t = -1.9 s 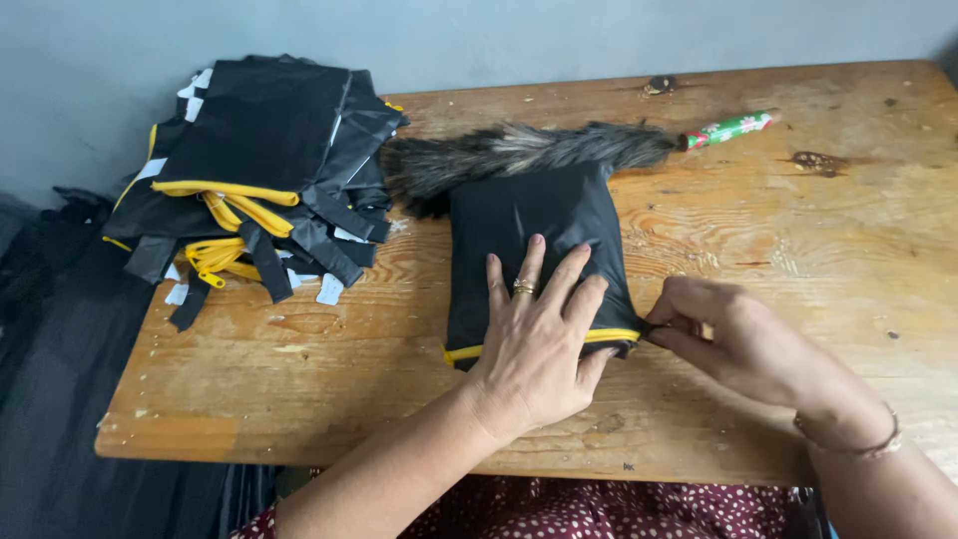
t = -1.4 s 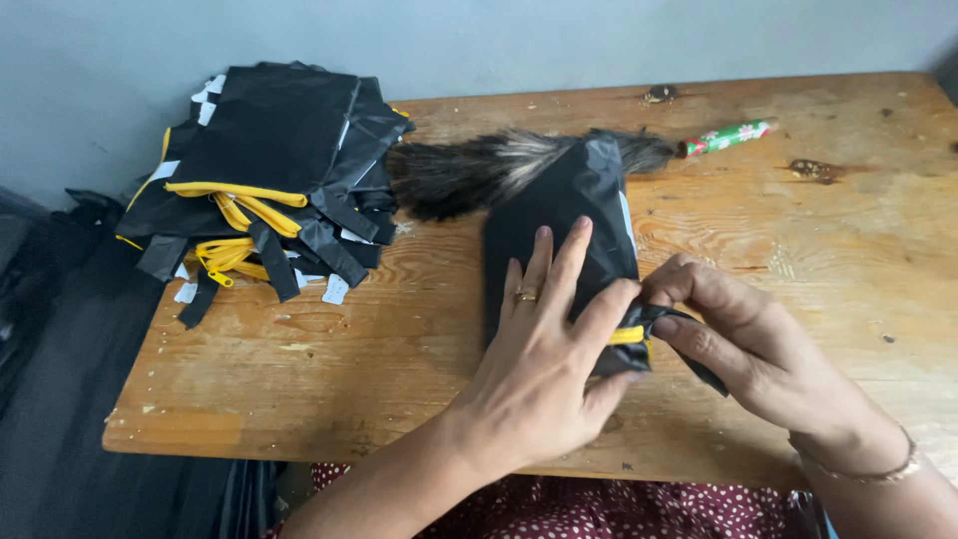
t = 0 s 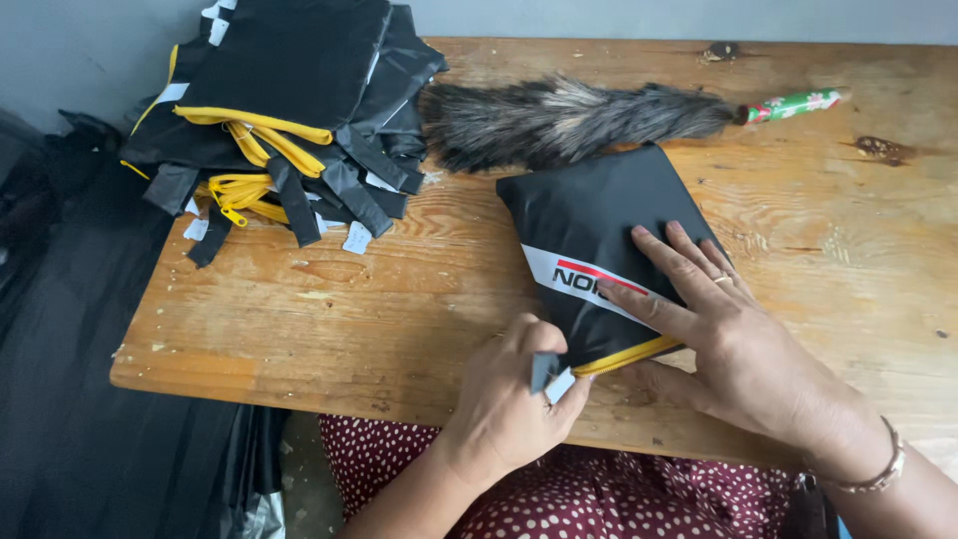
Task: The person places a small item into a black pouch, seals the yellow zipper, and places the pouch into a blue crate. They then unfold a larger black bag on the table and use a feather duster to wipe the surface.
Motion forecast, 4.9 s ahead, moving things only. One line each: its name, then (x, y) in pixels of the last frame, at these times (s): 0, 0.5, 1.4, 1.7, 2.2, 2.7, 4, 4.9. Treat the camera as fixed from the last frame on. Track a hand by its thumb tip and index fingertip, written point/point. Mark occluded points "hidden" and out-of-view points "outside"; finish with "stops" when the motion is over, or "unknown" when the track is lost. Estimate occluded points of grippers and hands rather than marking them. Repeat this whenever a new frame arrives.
black pouch with yellow zipper and VISION logo: (614, 258) (614, 257) (593, 255) (592, 253) (588, 259) (587, 251) (549, 226) (552, 221)
left hand: (588, 372)/(556, 354) (545, 395)/(562, 389) (585, 358)/(584, 374) (586, 359)/(585, 396) (587, 372)/(584, 395) (700, 413)/(689, 300) (619, 310)/(634, 228) (551, 313)/(571, 238)
right hand: (645, 369)/(604, 281) (639, 362)/(619, 282) (630, 363)/(609, 272) (638, 348)/(604, 274) (636, 360)/(619, 263) (695, 338)/(700, 281) (672, 307)/(676, 298) (611, 293)/(593, 234)

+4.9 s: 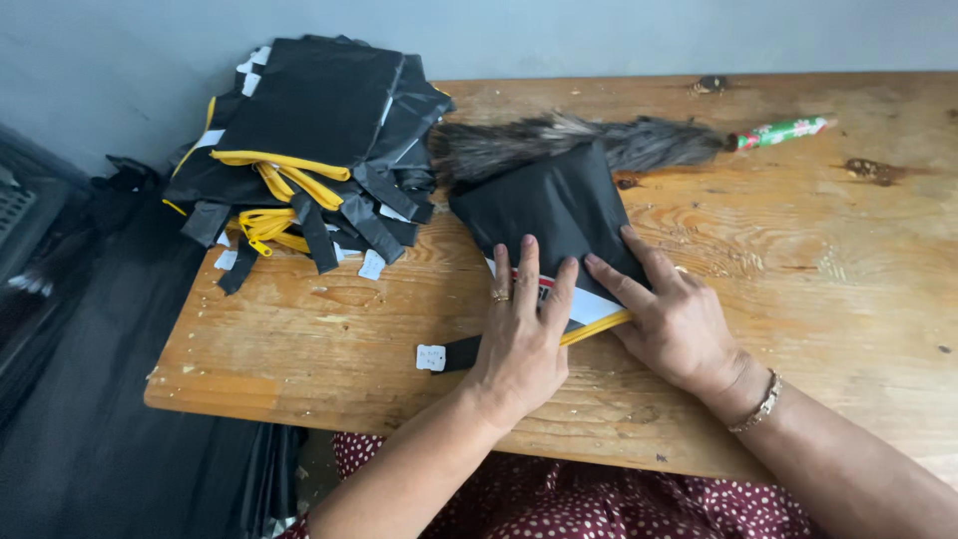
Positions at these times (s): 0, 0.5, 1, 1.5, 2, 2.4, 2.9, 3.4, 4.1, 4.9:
black pouch with yellow zipper and VISION logo: (554, 247) (567, 251) (557, 251) (568, 261) (573, 263) (575, 266) (570, 265) (557, 269) stops
left hand: (556, 334)/(571, 262) (523, 353)/(503, 339) (499, 349)/(494, 306) (517, 360)/(497, 320) (520, 368)/(514, 372) (525, 373)/(509, 351) (524, 346)/(523, 355) (542, 383)/(540, 395) (520, 356)/(515, 376) (529, 369)/(509, 354)
right hand: (613, 314)/(592, 258) (592, 356)/(604, 263) (540, 350)/(525, 250) (539, 364)/(524, 265) (571, 345)/(545, 271) (562, 347)/(536, 269) (568, 365)/(533, 271) (588, 348)/(538, 289) (636, 351)/(558, 264) (638, 357)/(560, 269)

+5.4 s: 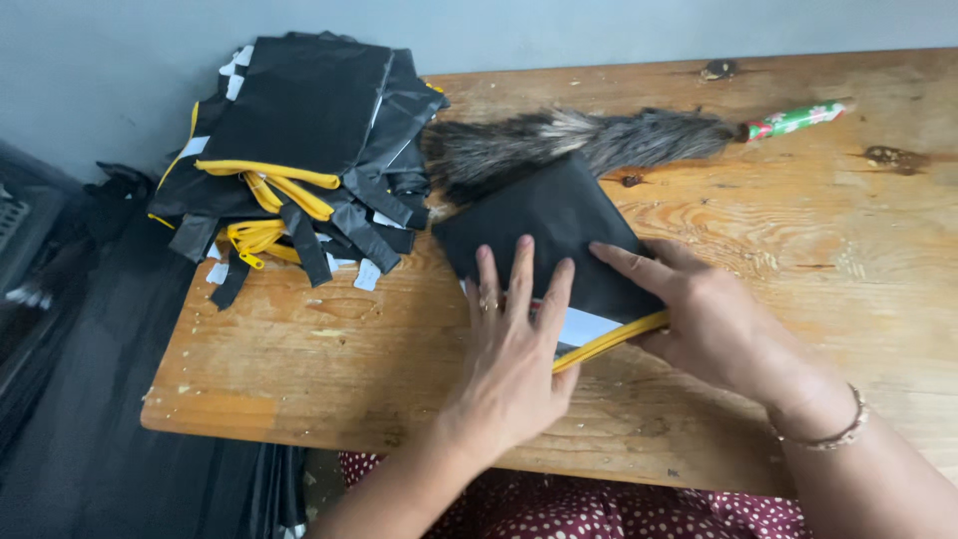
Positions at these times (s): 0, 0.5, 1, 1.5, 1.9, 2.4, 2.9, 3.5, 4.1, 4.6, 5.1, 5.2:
black pouch with yellow zipper and VISION logo: (554, 258) (618, 299) (674, 255) (664, 209) (654, 197) (691, 214) (707, 223) (657, 231) (668, 249) (674, 243) (699, 228) (707, 233)
left hand: (577, 366)/(564, 263) (596, 362)/(598, 187) (625, 303)/(592, 214) (642, 273)/(600, 189) (624, 265)/(593, 166) (647, 301)/(636, 196) (651, 294)/(656, 209) (637, 266)/(625, 209) (646, 259)/(654, 222) (652, 269)/(647, 212) (678, 296)/(641, 200) (680, 295)/(647, 201)
right hand: (642, 332)/(596, 245) (722, 329)/(644, 334) (756, 270)/(831, 150) (584, 278)/(603, 178) (574, 270)/(585, 215) (586, 283)/(610, 271) (611, 308)/(613, 242) (686, 272)/(691, 207) (699, 296)/(733, 261) (701, 299)/(698, 227) (673, 289)/(642, 260) (668, 281)/(643, 274)

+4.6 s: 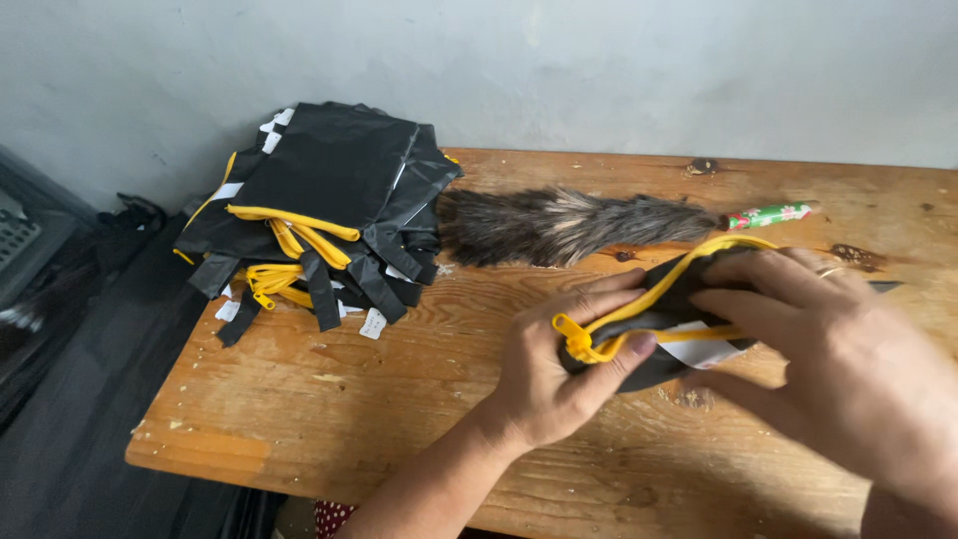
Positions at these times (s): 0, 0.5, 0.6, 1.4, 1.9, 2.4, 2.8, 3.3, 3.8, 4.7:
black pouch with yellow zipper and VISION logo: (666, 319) (688, 308) (695, 313) (674, 298) (679, 296) (678, 298) (667, 297) (662, 302) (664, 328) (648, 319)
left hand: (647, 341)/(643, 291) (669, 367)/(638, 279) (671, 366)/(644, 281) (650, 373)/(648, 300) (636, 387)/(639, 300) (630, 381)/(632, 301) (638, 368)/(630, 297) (624, 356)/(629, 304) (606, 350)/(623, 309) (687, 373)/(635, 243)
right hand: (690, 372)/(687, 306) (664, 361)/(637, 332) (660, 353)/(638, 345) (652, 377)/(662, 328) (618, 415)/(616, 366) (632, 360)/(645, 370) (663, 300)/(681, 325) (687, 257)/(698, 272) (712, 241)/(727, 254) (698, 245)/(712, 260)

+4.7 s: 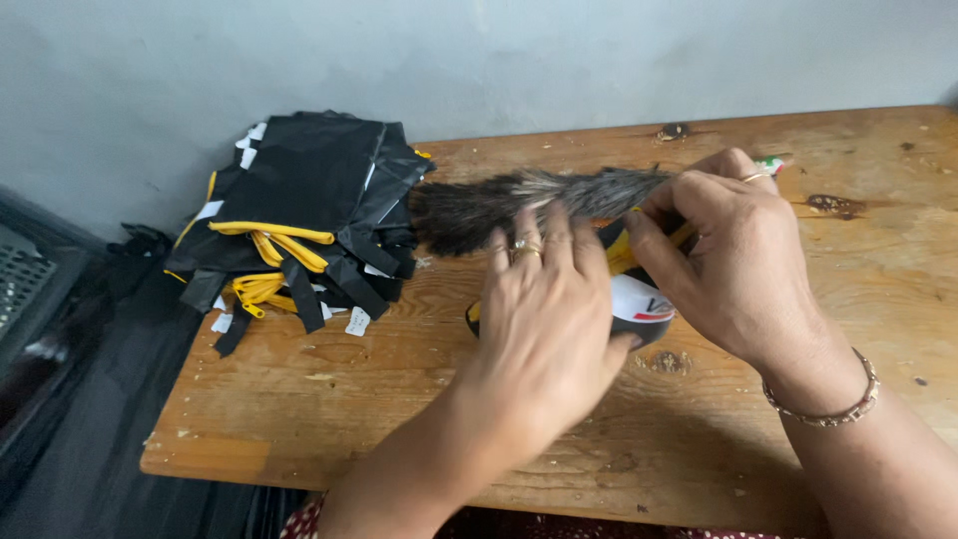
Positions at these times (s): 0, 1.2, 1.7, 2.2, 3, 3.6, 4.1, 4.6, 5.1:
black pouch with yellow zipper and VISION logo: (599, 292) (550, 283) (565, 283) (576, 293) (573, 306) (562, 291) (555, 286) (580, 331) (604, 335)
left hand: (645, 341)/(579, 219) (612, 304)/(539, 250) (628, 304)/(562, 274) (625, 318)/(582, 288) (620, 323)/(590, 301) (614, 296)/(569, 270) (621, 304)/(552, 267) (578, 261)/(517, 277) (602, 274)/(542, 292)
right hand: (635, 214)/(651, 227) (607, 261)/(604, 220) (616, 300)/(615, 266) (610, 315)/(628, 305) (615, 296)/(617, 295) (617, 229)/(637, 244) (639, 247)/(614, 172) (604, 248)/(590, 224) (580, 230)/(599, 224)

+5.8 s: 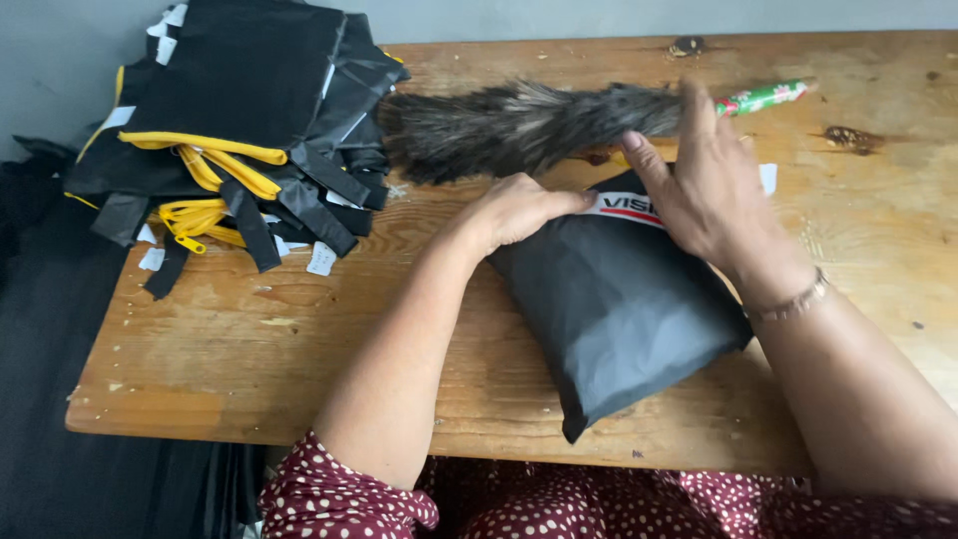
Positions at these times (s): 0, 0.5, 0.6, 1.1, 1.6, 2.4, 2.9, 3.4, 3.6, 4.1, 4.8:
black pouch with yellow zipper and VISION logo: (621, 299) (599, 290) (592, 287) (593, 284) (582, 282) (576, 282) (573, 270) (590, 269) (585, 268) (600, 235) (587, 247)
left hand: (599, 198)/(541, 219) (643, 201)/(583, 140) (691, 255)/(596, 158) (668, 296)/(589, 173) (609, 245)/(561, 176) (617, 277)/(556, 189) (506, 194)/(453, 199) (539, 170)/(505, 177) (529, 171)/(496, 175) (570, 216)/(499, 185) (606, 280)/(588, 198)
right hand: (630, 136)/(677, 88) (581, 226)/(572, 154) (576, 228)/(579, 155) (579, 215)/(583, 154) (598, 212)/(614, 135) (577, 226)/(583, 152) (605, 175)/(645, 162) (578, 178)/(615, 159) (582, 180)/(617, 167) (634, 120)/(665, 127) (587, 204)/(613, 138)

